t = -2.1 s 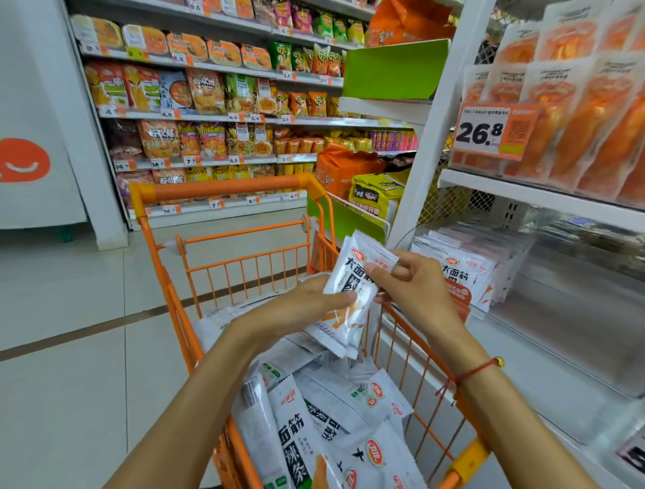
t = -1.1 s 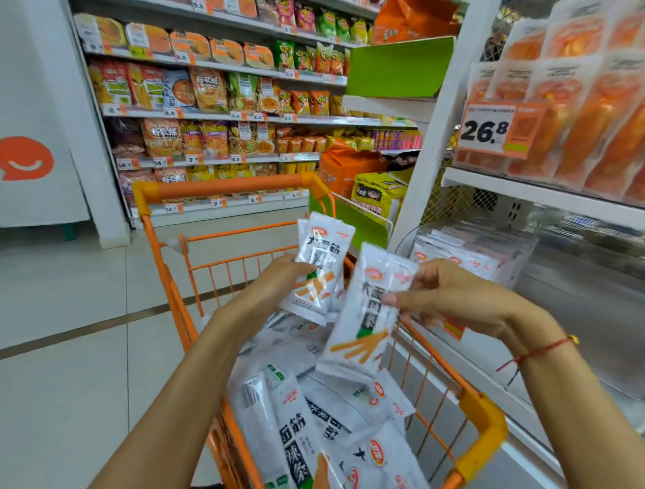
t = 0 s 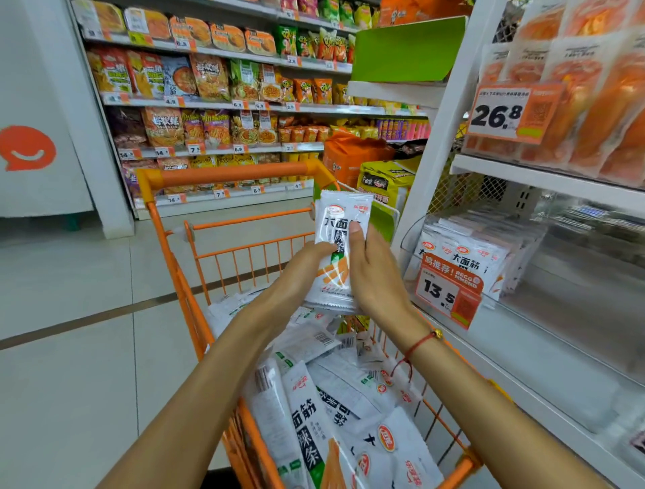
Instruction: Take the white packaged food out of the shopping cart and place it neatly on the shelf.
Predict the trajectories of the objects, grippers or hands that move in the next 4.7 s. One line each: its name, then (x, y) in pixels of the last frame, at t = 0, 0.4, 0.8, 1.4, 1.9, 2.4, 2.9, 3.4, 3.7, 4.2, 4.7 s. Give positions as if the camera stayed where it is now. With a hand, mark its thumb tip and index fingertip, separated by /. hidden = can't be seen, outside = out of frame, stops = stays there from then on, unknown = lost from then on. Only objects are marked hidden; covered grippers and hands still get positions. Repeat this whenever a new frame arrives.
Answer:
stack of white snack packets: (339, 250) (252, 232) (277, 231) (365, 252) (473, 208) (472, 246) (477, 262) (478, 267) (467, 263) (468, 266) (470, 261)
white snack packet: (305, 345) (289, 352) (367, 288) hidden hidden hidden hidden hidden hidden hidden hidden
left hand: (336, 246)/(347, 247) (250, 227)/(260, 223) (281, 223)/(281, 228) (346, 252)/(369, 252) (469, 242)/(477, 212) (456, 266)/(458, 234) (482, 245)/(481, 231) (489, 252)/(490, 242) (433, 218)/(455, 220) (441, 232)/(442, 230) (404, 233)/(432, 220)
right hand: (352, 221)/(342, 218) (315, 372)/(277, 336) (373, 276)/(376, 296) (372, 252)/(369, 241) (482, 230)/(498, 184) (476, 266)/(472, 259) (467, 288)/(481, 285) (485, 282)/(480, 290) (498, 285)/(498, 272) (489, 267)/(489, 272) (515, 270)/(507, 257)

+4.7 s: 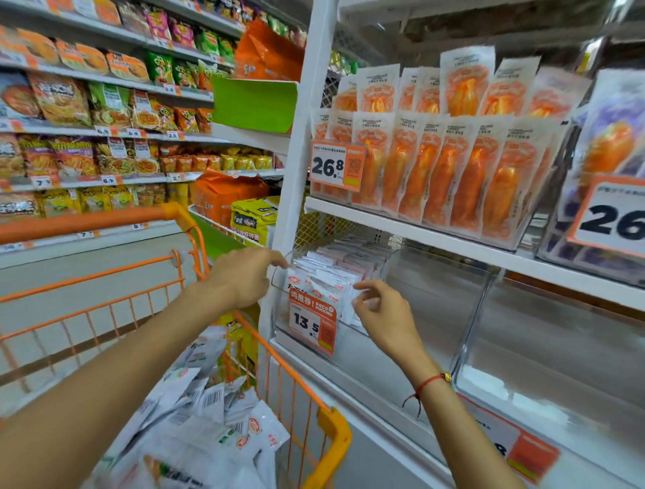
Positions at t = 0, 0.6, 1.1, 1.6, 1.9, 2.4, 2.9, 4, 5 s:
stack of white snack packets: hidden (186, 344) (176, 336) (200, 327) (185, 316) (166, 321) (157, 321) (141, 314) (58, 278)
left hand: (262, 274)/(288, 259) (153, 391)/(175, 370) (135, 357)/(149, 333) (185, 367)/(203, 303) (182, 311)/(188, 287) (153, 312)/(178, 305) (158, 302)/(175, 303) (116, 312)/(130, 304) (54, 275)/(68, 267)
right hand: (355, 297)/(350, 286) (220, 399)/(199, 348) (211, 335)/(206, 336) (217, 306)/(211, 305) (220, 285)/(204, 294) (195, 306)/(199, 300) (152, 331)/(175, 309) (167, 320)/(157, 302) (133, 350)/(132, 350)

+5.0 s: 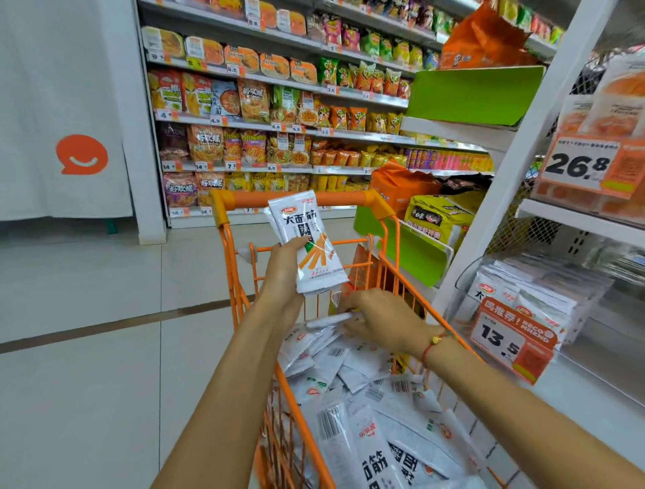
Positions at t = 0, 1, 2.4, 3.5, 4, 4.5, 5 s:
stack of white snack packets: (306, 242) (377, 330) outside (620, 311) (628, 314) (619, 313) outside
white snack packet: (333, 321) (424, 330) hidden hidden hidden hidden hidden
left hand: (309, 239)/(310, 235) (386, 311)/(381, 318) (644, 312)/outside (617, 317)/(617, 327) (627, 312)/(629, 314) (608, 317)/(614, 323) outside
right hand: (341, 317)/(337, 317) (418, 295)/(422, 272) (636, 337)/(623, 337) (618, 333)/(644, 328) (631, 335)/outside (616, 325)/outside outside

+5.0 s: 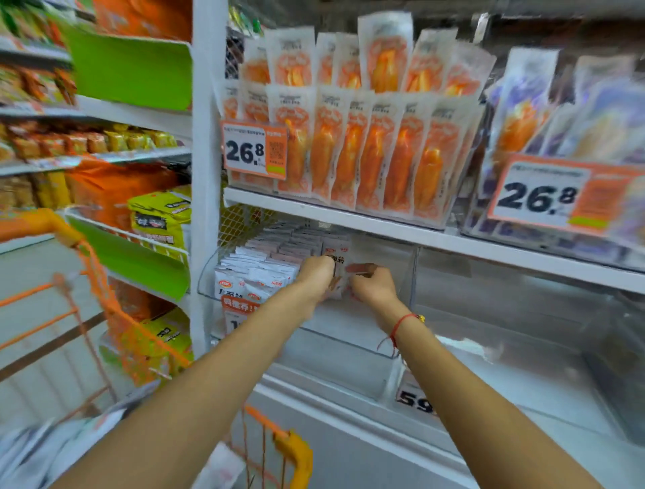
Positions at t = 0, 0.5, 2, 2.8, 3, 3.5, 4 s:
stack of white snack packets: (336, 262) (325, 285) stops
stack of white snack packets: hidden hidden (253, 378) (250, 351) (220, 350) (161, 343) (193, 350)
white snack packet: hidden hidden hidden outside outside outside (263, 345)
left hand: (330, 264)/(337, 269) (84, 478)/(117, 442) (253, 362)/(266, 350) (229, 331)/(244, 313) (219, 337)/(230, 329) (147, 337)/(153, 318) (182, 349)/(197, 365)
right hand: (353, 283)/(343, 272) outside/(200, 472) (277, 336)/(275, 317) (243, 337)/(257, 322) (226, 325)/(246, 322) outside (267, 359)/(260, 350)

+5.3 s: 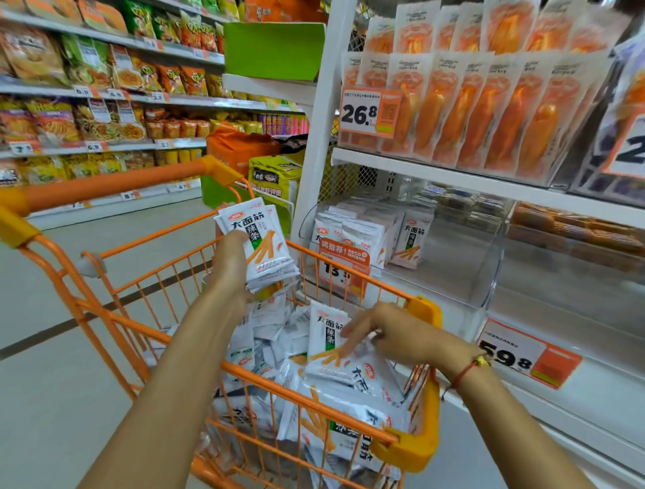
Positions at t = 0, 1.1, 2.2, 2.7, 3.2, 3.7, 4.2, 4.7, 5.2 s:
stack of white snack packets: (257, 245) (338, 271) (422, 230) (413, 238) (410, 235) (412, 239) (407, 243) (409, 242) (408, 253)
left hand: (247, 235)/(261, 237) (318, 259)/(333, 264) (413, 220)/(425, 230) (403, 238)/(420, 242) (401, 238)/(407, 248) (407, 234)/(419, 242) (403, 242)/(410, 253) (407, 250)/(414, 255) (398, 244)/(404, 243)
right hand: (370, 339)/(337, 345) (340, 258)/(344, 254) (415, 233)/(418, 235) (410, 250)/(429, 239) (422, 251)/(433, 244) (424, 253)/(421, 253) (416, 253)/(416, 247) (419, 253)/(431, 247) (422, 243)/(411, 240)

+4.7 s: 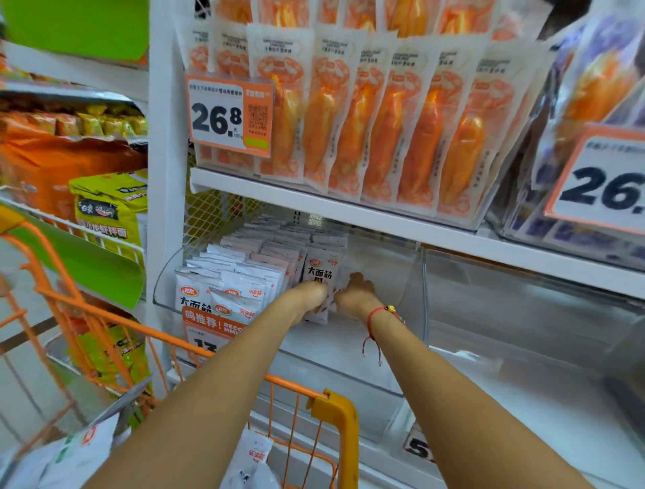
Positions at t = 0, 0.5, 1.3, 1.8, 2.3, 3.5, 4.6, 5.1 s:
stack of white snack packets: (321, 280) (310, 323) (310, 323) (310, 323) (310, 323) (310, 323) (310, 323) hidden
stack of white snack packets: hidden hidden outside (119, 456) (86, 408) (94, 372) (219, 394) (314, 298)
left hand: (317, 294)/(327, 296) (295, 308)/(306, 300) outside (93, 460)/(105, 462) (68, 397)/(102, 384) (84, 380)/(111, 369) (217, 394)/(220, 385) (309, 290)/(307, 299)
right hand: (334, 294)/(347, 281) (329, 300)/(314, 297) (194, 442)/(185, 441) (188, 378)/(176, 431) outside outside (202, 358)/(266, 317) (318, 319)/(307, 317)

